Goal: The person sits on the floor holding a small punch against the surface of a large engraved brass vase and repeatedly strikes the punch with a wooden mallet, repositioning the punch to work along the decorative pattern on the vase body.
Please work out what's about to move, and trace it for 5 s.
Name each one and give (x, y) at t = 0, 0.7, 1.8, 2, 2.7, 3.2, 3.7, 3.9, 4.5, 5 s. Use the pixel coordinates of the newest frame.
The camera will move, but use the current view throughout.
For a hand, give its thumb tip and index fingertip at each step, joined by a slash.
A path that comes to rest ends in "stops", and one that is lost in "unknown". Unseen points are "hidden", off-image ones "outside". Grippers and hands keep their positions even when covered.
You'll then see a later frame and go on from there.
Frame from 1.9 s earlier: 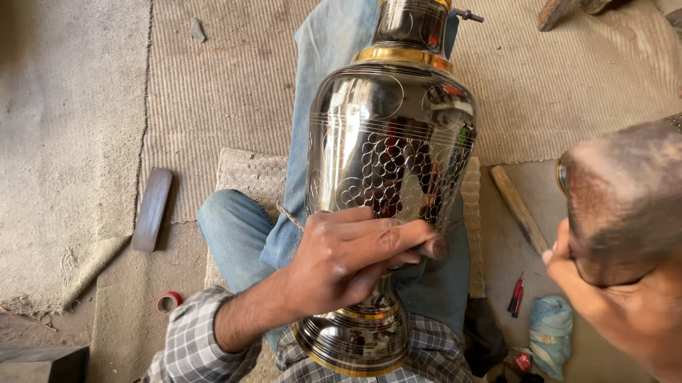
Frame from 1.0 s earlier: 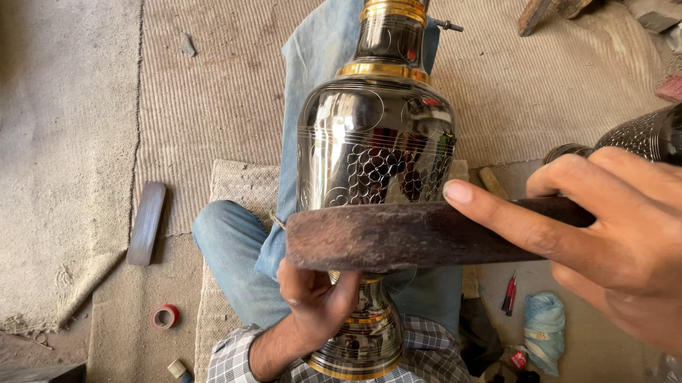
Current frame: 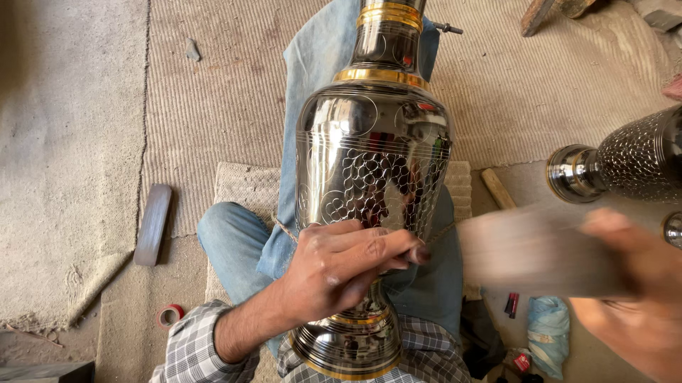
dark wooden mallet: (543, 251) (542, 291) (578, 217) (533, 184) (429, 233) (571, 236) (569, 296) (593, 363) (503, 328) (543, 337)
small metal punch with red band: (417, 255) (454, 270) (416, 232) (406, 228) (379, 223) (359, 219) (449, 253) (448, 258) (444, 298) (459, 274)
left hand: (392, 261)/(409, 235) (424, 275)/(477, 269) (396, 249)/(419, 214) (393, 245)/(402, 213) (362, 256)/(347, 242) (374, 230)/(368, 215) (425, 269)/(473, 238) (425, 276)/(478, 244) (415, 300)/(482, 309) (430, 285)/(495, 284)
right hand: (550, 267)/(566, 198) (494, 308)/(530, 288) (540, 260)/(573, 195) (533, 248)/(542, 171) (531, 246)/(451, 172) (506, 255)/(531, 233) (500, 304)/(526, 293) (553, 335)/(566, 335) (485, 312)/(503, 320) (490, 314)/(510, 314)

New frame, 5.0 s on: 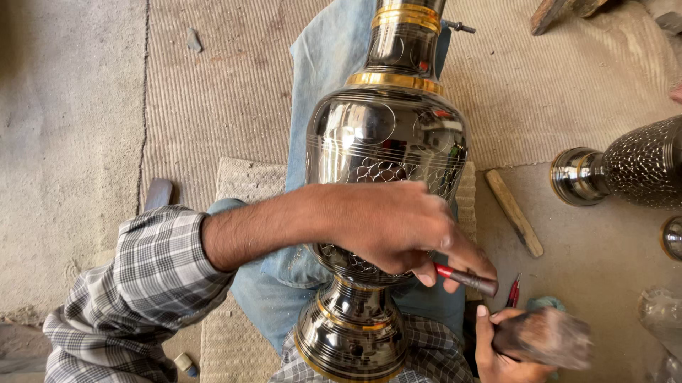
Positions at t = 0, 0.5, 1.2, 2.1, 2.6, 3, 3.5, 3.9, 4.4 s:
dark wooden mallet: (541, 338) (533, 329) (537, 203) (571, 200) (538, 289) (578, 354) (571, 351) (597, 335) (550, 285)
small metal punch with red band: (466, 279) (456, 297) (421, 227) (421, 226) (455, 271) (457, 298) (453, 306) (465, 269) (452, 245)
left hand: (435, 289)/(502, 290) (426, 298)/(497, 306) (403, 245)/(419, 205) (409, 247)/(420, 205) (425, 272)/(481, 256) (427, 298)/(489, 304) (418, 305)/(490, 318) (434, 272)/(504, 260) (421, 241)/(464, 229)
right hand: (489, 314)/(510, 315) (507, 319)/(524, 324) (563, 257)/(562, 187) (614, 223)/(620, 204) (540, 297)/(555, 298) (530, 319)/(550, 324) (536, 306)/(560, 320) (529, 306)/(546, 306) (522, 295)/(552, 281)

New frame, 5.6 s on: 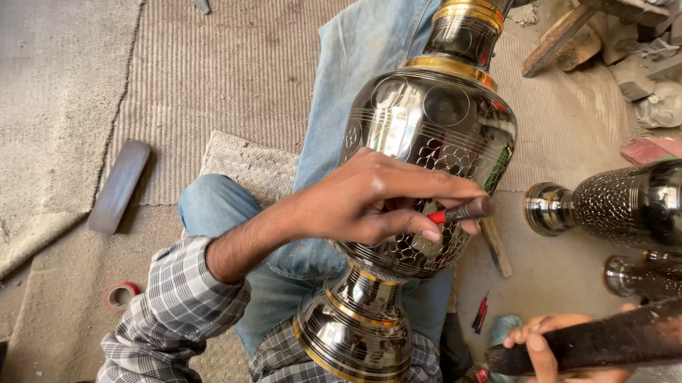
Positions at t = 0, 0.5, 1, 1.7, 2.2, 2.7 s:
dark wooden mallet: (597, 343) (651, 365) (665, 216) (503, 193) (605, 86) (492, 165)
small metal punch with red band: (461, 212) (480, 248) (447, 217) (394, 210) (362, 205) (374, 198)
large engraved brass vase: (421, 165) (415, 178) stops
left hand: (436, 241)/(480, 189) (450, 260)/(508, 232) (426, 236)/(468, 190) (403, 220)/(416, 190) (385, 222)/(373, 191) (390, 218)/(367, 169)
right hand: (530, 321)/(583, 293) (593, 314)/(648, 299) (608, 277)/(624, 267) (613, 239)/(597, 200) (589, 203)/(532, 124) (574, 214)/(537, 132)

